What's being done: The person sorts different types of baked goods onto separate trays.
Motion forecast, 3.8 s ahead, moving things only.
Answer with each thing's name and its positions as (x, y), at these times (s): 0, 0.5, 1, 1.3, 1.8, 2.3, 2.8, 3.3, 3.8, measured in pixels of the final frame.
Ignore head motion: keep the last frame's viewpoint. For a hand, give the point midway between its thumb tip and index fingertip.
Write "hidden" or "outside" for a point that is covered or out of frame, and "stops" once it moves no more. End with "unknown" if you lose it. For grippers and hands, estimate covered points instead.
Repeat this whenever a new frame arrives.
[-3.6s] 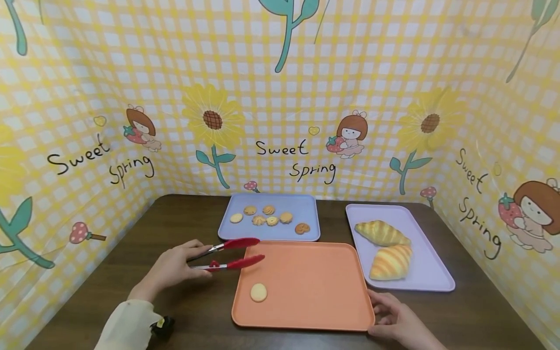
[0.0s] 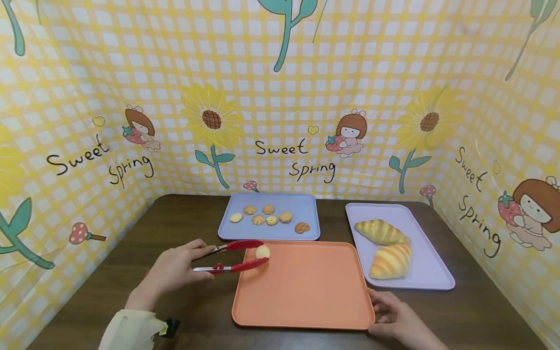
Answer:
red-tipped metal tongs: (222, 259) (217, 249) (213, 242) (212, 240) (213, 239) (214, 238) (214, 237) (196, 244) (177, 257)
round pale yellow cookie: (263, 253) (258, 239) (252, 228) (248, 226) stops
left hand: (207, 261) (204, 252) (202, 244) (202, 242) (204, 240) (205, 240) (204, 241) (187, 246) (169, 257)

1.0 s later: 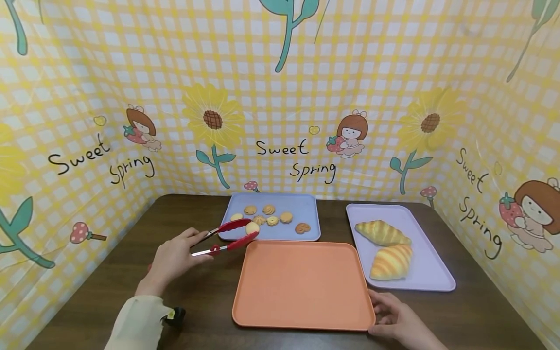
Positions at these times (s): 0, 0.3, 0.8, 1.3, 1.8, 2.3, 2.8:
red-tipped metal tongs: (213, 242) (212, 240) (213, 239) (214, 238) (214, 237) (197, 244) (178, 257)
left hand: (203, 244) (202, 242) (205, 240) (205, 240) (205, 241) (187, 246) (170, 256)

